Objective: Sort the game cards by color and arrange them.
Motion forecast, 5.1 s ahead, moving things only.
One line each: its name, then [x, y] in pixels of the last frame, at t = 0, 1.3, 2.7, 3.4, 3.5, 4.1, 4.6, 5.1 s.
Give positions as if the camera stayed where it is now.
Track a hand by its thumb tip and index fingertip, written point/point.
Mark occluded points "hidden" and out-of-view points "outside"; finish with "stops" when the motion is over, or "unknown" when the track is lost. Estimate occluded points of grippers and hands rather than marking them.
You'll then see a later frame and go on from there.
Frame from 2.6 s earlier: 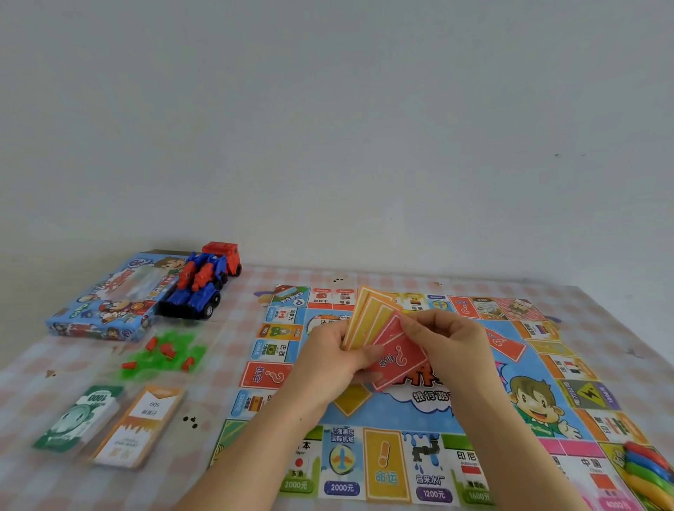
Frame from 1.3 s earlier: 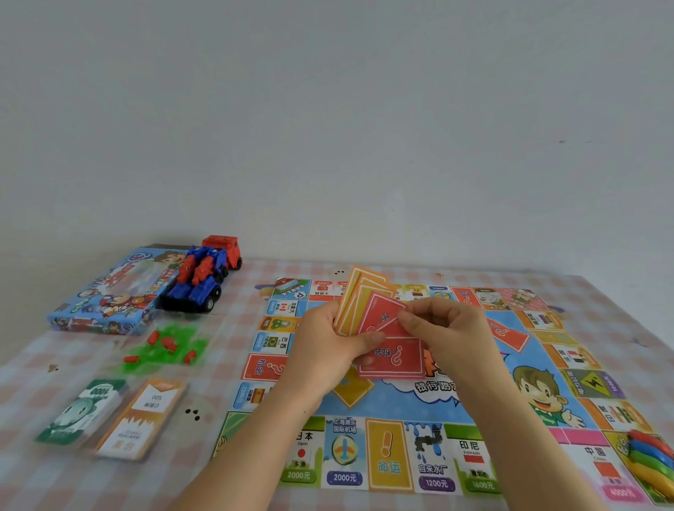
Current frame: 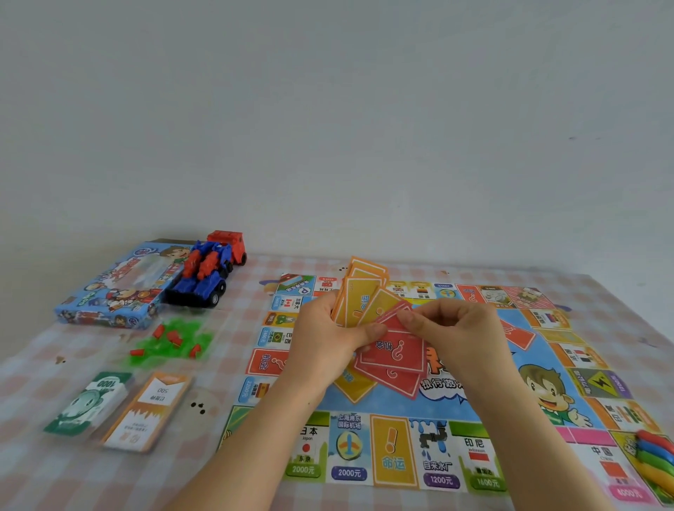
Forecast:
red question-mark cards: [394, 350] [397, 318] [393, 336] [395, 341] [392, 344] [391, 340] [395, 330] [383, 311]
yellow exclamation-mark cards: [364, 294] [331, 287] hidden [344, 350] stops
left hand: [390, 324]/[374, 302] [332, 275]/[335, 283] [378, 328]/[379, 296] [373, 322]/[381, 304] [373, 319]/[378, 303] [368, 319]/[378, 303] [370, 320]/[371, 310] [361, 292]/[373, 301]
right hand: [400, 308]/[409, 321] [406, 321]/[407, 317] [401, 336]/[397, 317] [404, 342]/[397, 325] [396, 347]/[391, 326] [403, 319]/[394, 321] [404, 321]/[403, 296] [382, 337]/[391, 287]

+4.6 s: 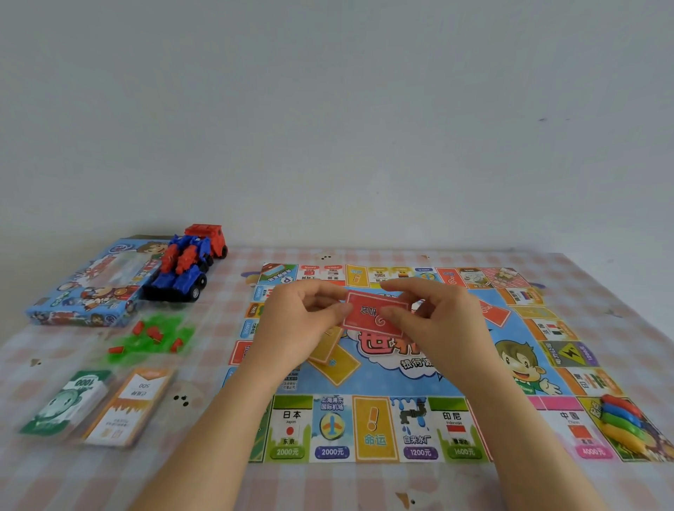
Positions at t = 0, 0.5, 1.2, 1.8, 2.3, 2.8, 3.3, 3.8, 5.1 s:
red question-mark cards: [376, 314] [364, 296] [368, 297] [477, 297] [477, 305] stops
yellow exclamation-mark cards: [326, 342] [326, 342] [326, 342] [326, 342] [326, 342] [326, 342] [326, 342] [321, 322] [328, 323]
left hand: [351, 305]/[351, 295] [340, 278]/[353, 287] [330, 272]/[338, 288] [435, 286]/[436, 266] [449, 310]/[453, 298] [448, 303]/[454, 280] [328, 304]/[311, 304] [340, 342]/[310, 313] [337, 317]/[336, 304]
right hand: [384, 304]/[382, 281] [363, 321]/[370, 272] [365, 318]/[376, 276] [476, 319]/[486, 300] [468, 320]/[486, 294] [474, 302]/[494, 288] [378, 287]/[370, 281] [357, 307]/[340, 293] [337, 323]/[348, 327]

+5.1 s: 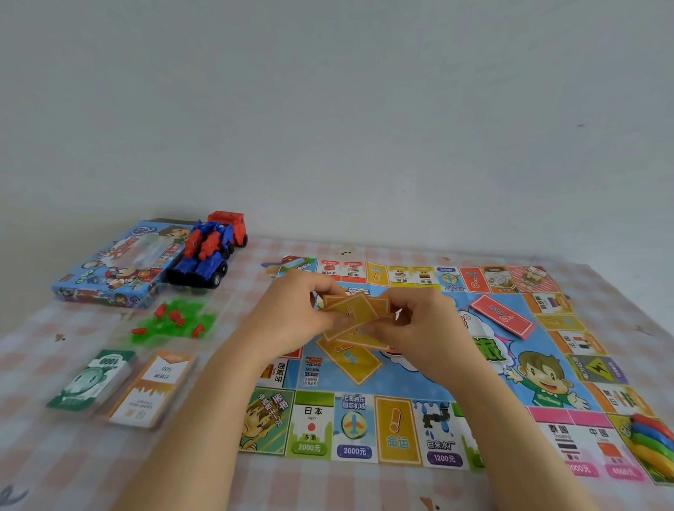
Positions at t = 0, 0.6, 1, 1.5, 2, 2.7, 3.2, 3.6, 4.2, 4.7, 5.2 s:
yellow exclamation-mark cards: [356, 319] [357, 311] [360, 317] [357, 314] [358, 320] [361, 305] [370, 301] [362, 299] [348, 332] [332, 355] [334, 355]
left hand: [361, 314]/[359, 301] [358, 320]/[359, 297] [355, 324]/[360, 306] [358, 314]/[351, 287] [349, 285]/[353, 286] [341, 298]/[348, 282] [343, 288]/[344, 286] [333, 285]/[336, 285] [334, 282]/[331, 297] [335, 302]/[335, 303] [340, 321]/[334, 313]
right hand: [360, 321]/[370, 325] [352, 304]/[359, 291] [376, 274]/[379, 322] [371, 307]/[366, 307] [372, 294]/[363, 301] [377, 296]/[364, 293] [385, 291]/[379, 282] [353, 307]/[370, 272] [352, 338]/[360, 305] [341, 356]/[354, 339] [334, 359]/[351, 341]

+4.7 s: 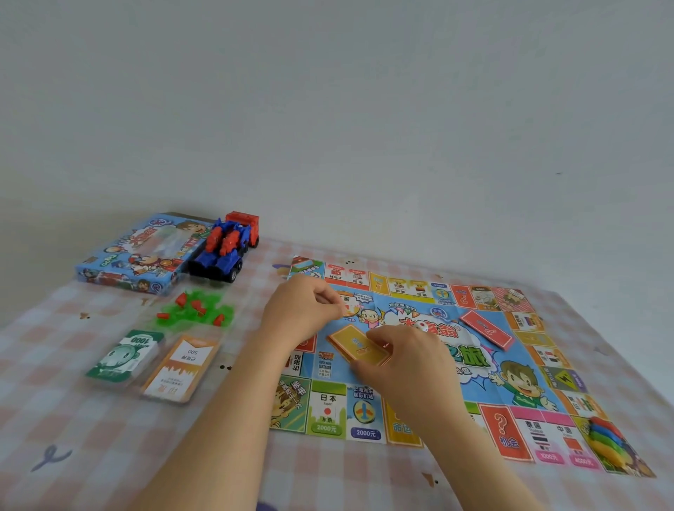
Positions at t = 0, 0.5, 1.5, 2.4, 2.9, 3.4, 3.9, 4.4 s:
clear plastic tray with game pieces and play money: [174, 335] [174, 335] [174, 335] [174, 335] [209, 319] [260, 313] [299, 320] [305, 328]
stack of multicolored property cards: [180, 368] [180, 368] [180, 368] [180, 368] [230, 350] [282, 345] [322, 337] [331, 332]
left hand: [346, 304]/[345, 305] [348, 322]/[344, 315] [329, 273]/[331, 273] [145, 316]/[151, 298] [176, 290]/[173, 301] [239, 304]/[244, 306] [278, 317]/[283, 323] [287, 324]/[289, 328]
right hand: [354, 351]/[363, 338] [348, 353]/[360, 340] [343, 307]/[342, 297] [213, 340]/[215, 321] [251, 325]/[246, 296] [318, 311]/[304, 306] [315, 343]/[325, 334] [324, 350]/[350, 356]

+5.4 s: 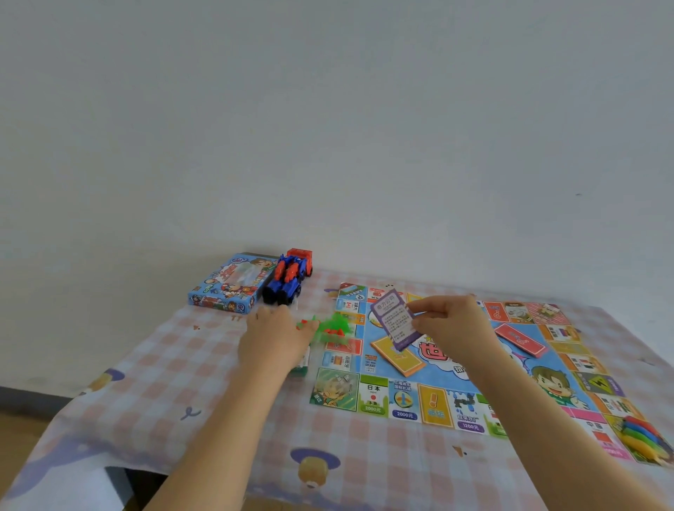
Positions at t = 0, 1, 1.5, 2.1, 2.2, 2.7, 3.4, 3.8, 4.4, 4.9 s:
stack of multicolored property cards: [397, 319] [410, 320] [426, 323] [428, 319] [438, 325] [449, 348] [453, 357] [452, 354] [452, 354] [461, 349]
pink China property card: hidden hidden hidden [442, 321] [437, 324] [446, 348] [450, 357] [449, 354] [448, 354] [461, 349]
left hand: [312, 318]/[285, 313] [398, 319]/[400, 320] [406, 323]/[409, 324] [404, 316]/[410, 316] [418, 316]/[427, 318] [438, 344]/[444, 340] [439, 344]/[435, 357] [440, 343]/[434, 356] [443, 346]/[441, 345] [459, 350]/[455, 347]
right hand: [419, 316]/[403, 308] [424, 315]/[424, 322] [446, 312]/[443, 326] [449, 317]/[455, 313] [442, 316]/[450, 312] [449, 339]/[450, 339] [458, 352]/[457, 342] [459, 349]/[458, 343] [455, 352]/[451, 346] [469, 347]/[476, 345]

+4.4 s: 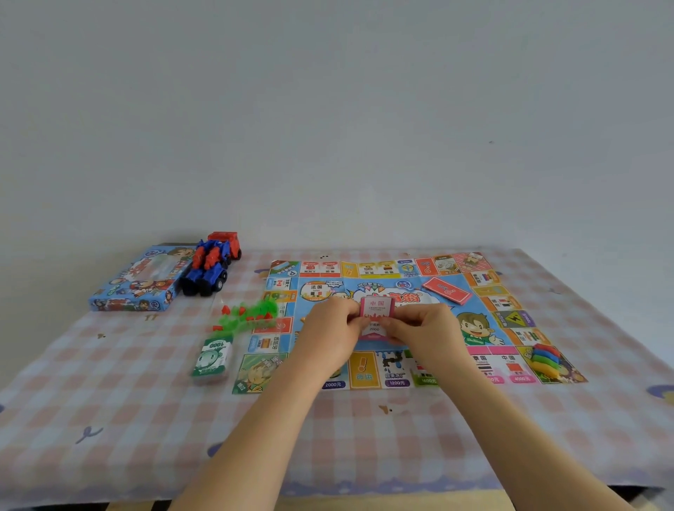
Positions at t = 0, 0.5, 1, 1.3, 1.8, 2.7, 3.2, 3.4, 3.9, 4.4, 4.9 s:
stack of multicolored property cards: [377, 317] [382, 311] [383, 310] [383, 308] [384, 303] [457, 315] [450, 318] [450, 318] [451, 319] [451, 320] [465, 329]
pink China property card: [376, 317] [386, 310] [415, 304] [425, 301] [443, 294] [564, 353] [527, 376] [525, 374] [524, 376] stops
left hand: [369, 310]/[369, 309] [383, 312]/[381, 309] [381, 308]/[383, 310] [379, 306]/[382, 307] [379, 303]/[380, 305] [453, 313]/[451, 312] [444, 314]/[442, 316] [444, 314]/[445, 317] [445, 315]/[443, 316] [446, 317]/[445, 318] [463, 325]/[457, 321]
right hand: [382, 314]/[378, 309] [393, 307]/[399, 304] [423, 298]/[424, 298] [434, 296]/[441, 282] [458, 284]/[456, 261] [575, 344]/[578, 342] [533, 360]/[539, 359] [533, 362]/[533, 361] [535, 364]/[526, 363] [532, 363]/[525, 363] [490, 322]/[495, 328]

